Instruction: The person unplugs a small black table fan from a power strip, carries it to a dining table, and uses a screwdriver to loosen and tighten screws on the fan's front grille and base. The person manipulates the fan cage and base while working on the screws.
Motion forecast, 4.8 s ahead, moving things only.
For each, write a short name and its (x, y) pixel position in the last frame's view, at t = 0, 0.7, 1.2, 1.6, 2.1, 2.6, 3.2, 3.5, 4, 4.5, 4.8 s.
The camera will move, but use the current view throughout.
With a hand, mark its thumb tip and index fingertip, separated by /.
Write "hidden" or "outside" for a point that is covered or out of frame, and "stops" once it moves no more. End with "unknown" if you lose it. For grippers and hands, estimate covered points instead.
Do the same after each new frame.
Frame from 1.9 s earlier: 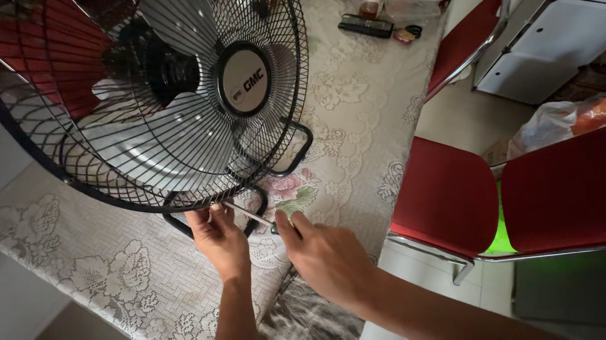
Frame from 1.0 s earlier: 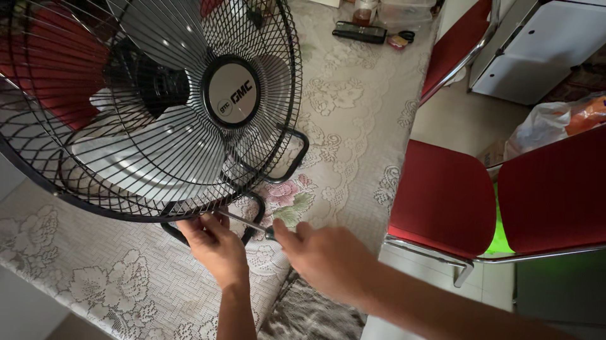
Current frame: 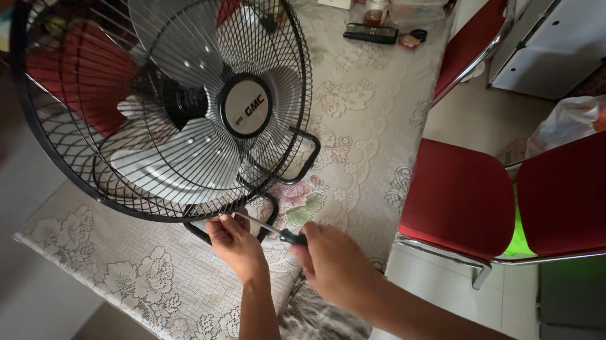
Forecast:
black table fan with wire grille: (189, 104) (188, 101) (181, 103) (186, 119) (186, 123) stops
green-handled screwdriver: (286, 235) (328, 217) (358, 172) (355, 164) (348, 160) (346, 160) (343, 160) (342, 162) (343, 162) (341, 157) (342, 163)
left hand: (223, 215)/(230, 217) (246, 208)/(243, 201) (290, 164)/(290, 161) (300, 155)/(299, 146) stops
right hand: (293, 252)/(305, 239) (329, 233)/(343, 216) (358, 188)/(372, 171) (356, 178)/(366, 164) (351, 174)/(360, 161) (349, 174)/(356, 161) (345, 174)/(355, 159) (344, 176)/(353, 161) (344, 176)/(356, 164) (349, 158)/(352, 170) (352, 159)/(358, 174)

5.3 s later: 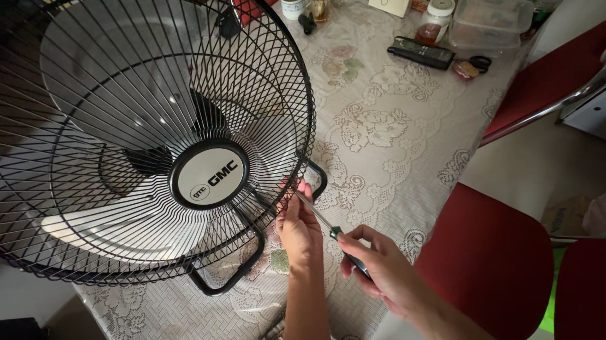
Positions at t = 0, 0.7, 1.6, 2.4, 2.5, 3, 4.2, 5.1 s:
black table fan with wire grille: (172, 151) (172, 148) (170, 147) (180, 152) (179, 157) (178, 155) (183, 152) (188, 154)
green-handled screwdriver: (335, 232) (338, 232) (332, 229) (332, 223) (332, 224) (328, 222) (325, 221) (330, 222)
right hand: (343, 235)/(344, 248) (341, 238)/(343, 247) (335, 238)/(339, 244) (339, 223)/(330, 241) (339, 224)/(330, 244) (334, 226)/(327, 248) (331, 240)/(334, 236) (340, 232)/(346, 236)

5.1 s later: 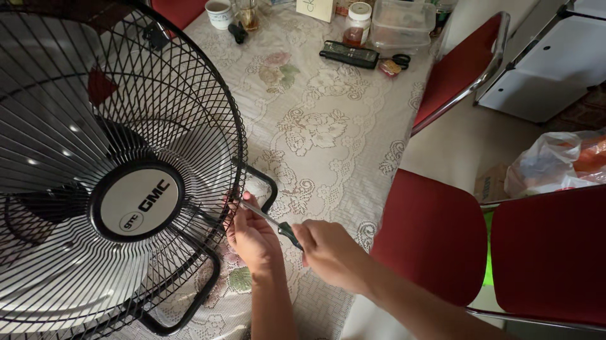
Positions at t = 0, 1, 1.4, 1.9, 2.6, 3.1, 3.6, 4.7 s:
black table fan with wire grille: (118, 181) (109, 179) (92, 180) (96, 171) (67, 159) (66, 197) (62, 188) (64, 191)
green-handled screwdriver: (284, 229) (299, 231) (312, 179) (303, 139) (315, 123) (309, 130) (304, 128) (303, 128)
left hand: (240, 207)/(242, 202) (246, 207)/(245, 199) (258, 165)/(253, 154) (245, 124)/(240, 107) (284, 117)/(280, 121) (225, 88)/(229, 88) (222, 82)/(227, 85) (224, 84)/(229, 84)
right hand: (294, 237)/(302, 239) (295, 251)/(311, 230) (310, 194)/(319, 192) (303, 152)/(311, 152) (318, 133)/(321, 136) (315, 132)/(318, 148) (310, 133)/(313, 146) (309, 137)/(311, 142)

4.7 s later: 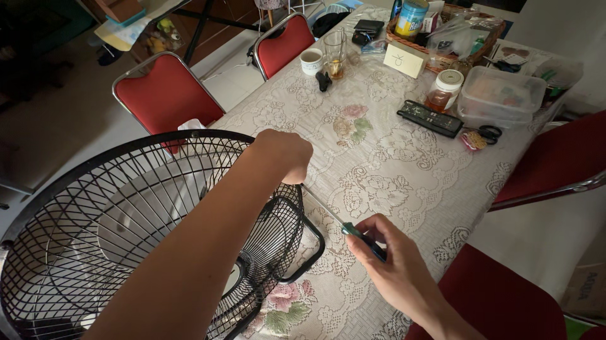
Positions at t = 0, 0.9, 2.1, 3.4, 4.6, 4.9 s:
black table fan with wire grille: (156, 246) (176, 232) (184, 222) (175, 227) (182, 218) (187, 218)
green-handled screwdriver: (347, 228) (345, 204) (341, 206) (336, 204) (340, 202) (339, 200)
left hand: (287, 170)/(293, 165) (291, 169)/(293, 167) (281, 165)/(284, 164) (269, 244)/(278, 179) (270, 236)/(283, 178) (269, 239)/(281, 179)
right hand: (350, 241)/(353, 241) (350, 214)/(345, 222) (348, 215)/(344, 222) (354, 205)/(354, 227) (363, 233)/(339, 194) (352, 203)/(351, 205)

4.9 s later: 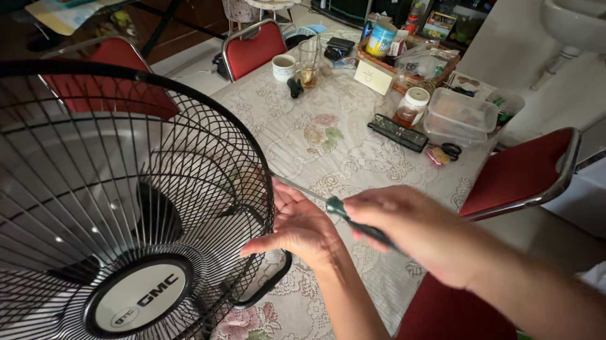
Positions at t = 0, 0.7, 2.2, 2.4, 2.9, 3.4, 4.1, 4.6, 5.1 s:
black table fan with wire grille: (133, 227) (150, 221) (120, 241) (119, 239) (117, 238) (119, 244) (119, 256) (124, 259) (120, 257)
green-handled screwdriver: (334, 205) (322, 207) (324, 201) (329, 204) (322, 200) (327, 210) stops
left hand: (245, 253)/(261, 183) (243, 254)/(258, 180) (246, 250)/(260, 177) (248, 250)/(263, 177) (251, 248)/(264, 175) (276, 190)/(279, 178) (279, 190)/(279, 179) (279, 190)/(276, 179) (277, 192)/(275, 182)
right hand: (351, 207)/(346, 212) (352, 229)/(336, 191) (328, 212)/(338, 188) (331, 200)/(341, 213) (346, 223)/(321, 190) (327, 210)/(333, 206) (334, 235)/(342, 214) (334, 234)/(348, 217) (331, 229)/(343, 215)

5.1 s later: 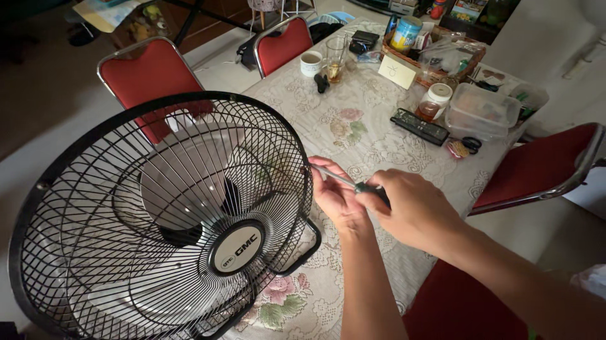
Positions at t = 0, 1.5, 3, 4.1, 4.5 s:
black table fan with wire grille: (180, 219) (194, 218) (211, 211) (200, 215) (201, 215)
green-handled screwdriver: (360, 188) (365, 193) (363, 189) (371, 200) (403, 202)
left hand: (311, 168)/(309, 159) (308, 171)/(308, 163) (312, 169)/(310, 164) (314, 173)/(316, 167) (358, 178)/(363, 178)
right hand: (363, 201)/(375, 189) (371, 212)/(376, 190) (370, 210)/(378, 186) (384, 212)/(381, 206) (420, 213)/(409, 216)

